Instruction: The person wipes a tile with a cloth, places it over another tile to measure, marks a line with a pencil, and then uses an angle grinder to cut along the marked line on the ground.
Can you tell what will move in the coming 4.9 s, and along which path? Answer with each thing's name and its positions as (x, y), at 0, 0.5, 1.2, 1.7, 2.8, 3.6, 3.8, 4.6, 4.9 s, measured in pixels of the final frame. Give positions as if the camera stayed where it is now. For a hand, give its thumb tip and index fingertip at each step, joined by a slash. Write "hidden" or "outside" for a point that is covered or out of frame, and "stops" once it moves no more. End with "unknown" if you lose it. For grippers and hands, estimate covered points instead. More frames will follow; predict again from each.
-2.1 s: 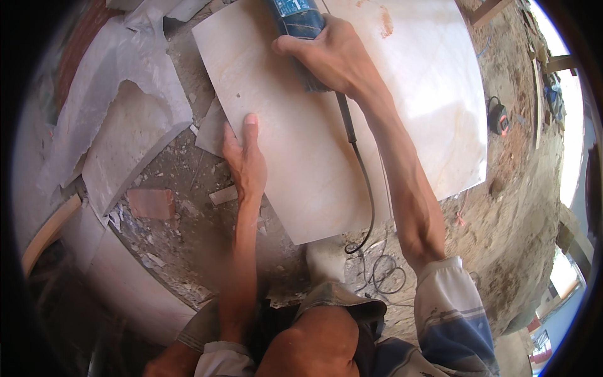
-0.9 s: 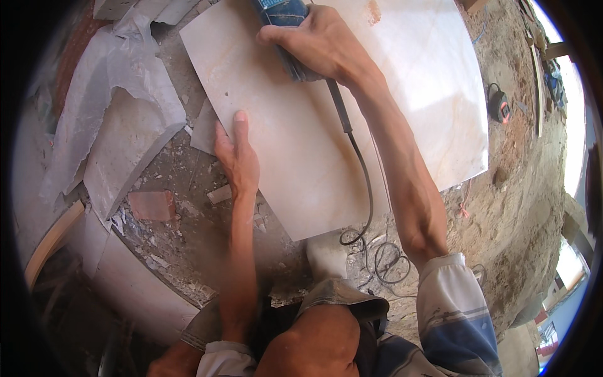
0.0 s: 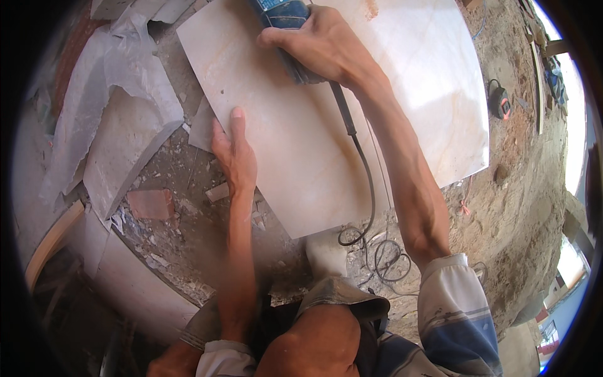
blue corded angle grinder: (280, 6) (282, 10) (283, 16) (285, 19) (289, 23) (294, 30) (296, 31) (299, 41) (302, 45)
right hand: (270, 31)/(294, 41) (275, 36)/(298, 47) (277, 42)/(299, 51) (277, 47)/(301, 56) (278, 59)/(303, 65) (281, 75)/(306, 79) (282, 76)/(308, 82) (288, 86)/(313, 93) (290, 93)/(315, 100)

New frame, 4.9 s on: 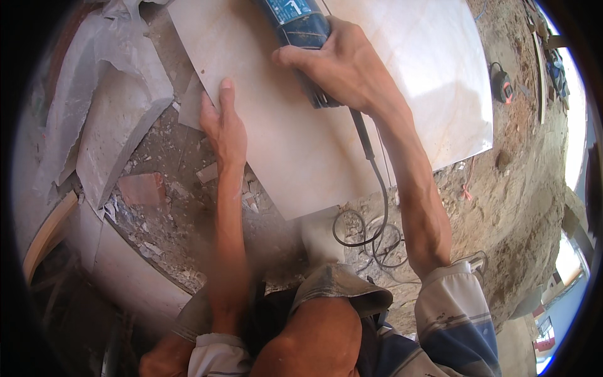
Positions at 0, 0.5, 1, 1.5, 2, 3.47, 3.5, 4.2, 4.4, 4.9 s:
blue corded angle grinder: (296, 12) (297, 13) (302, 18) (304, 26) (304, 27) (312, 43) (313, 43) (317, 54) (320, 59) (320, 61)
right hand: (283, 59)/(310, 69) (285, 60)/(311, 67) (291, 67)/(314, 76) (296, 78)/(319, 81) (297, 78)/(318, 80) (307, 100)/(328, 89) (307, 101)/(329, 89) (311, 110)/(332, 97) (314, 115)/(334, 103) (315, 120)/(334, 104)

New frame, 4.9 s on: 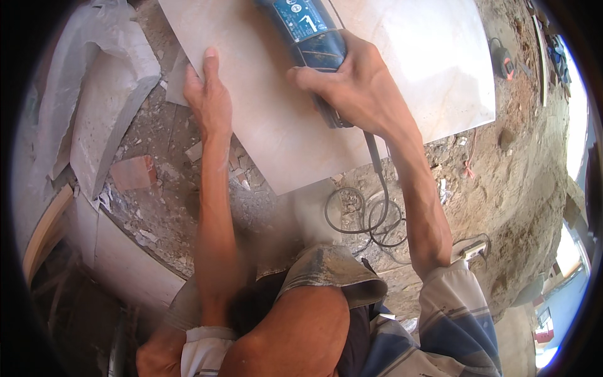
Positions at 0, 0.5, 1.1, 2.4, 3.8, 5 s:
blue corded angle grinder: (305, 24) (309, 32) (309, 36) (318, 56) (328, 76) (334, 90)
right hand: (300, 81)/(323, 69) (306, 91)/(327, 77) (308, 96)/(330, 80) (320, 118)/(337, 99) (329, 139)/(344, 118) (334, 152)/(348, 129)

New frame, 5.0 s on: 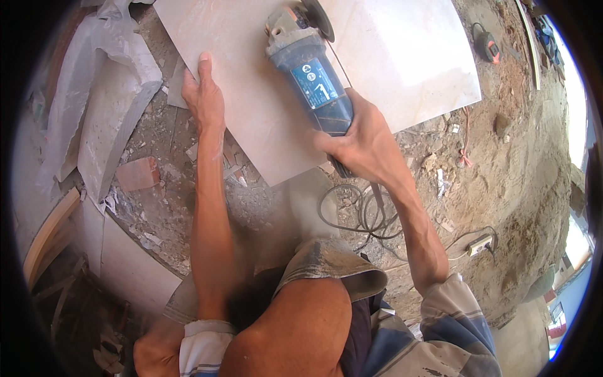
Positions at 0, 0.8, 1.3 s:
blue corded angle grinder: (315, 82) (319, 90) (321, 94)
right hand: (317, 137)/(333, 118) (322, 145)/(337, 122) (324, 149)/(340, 125)

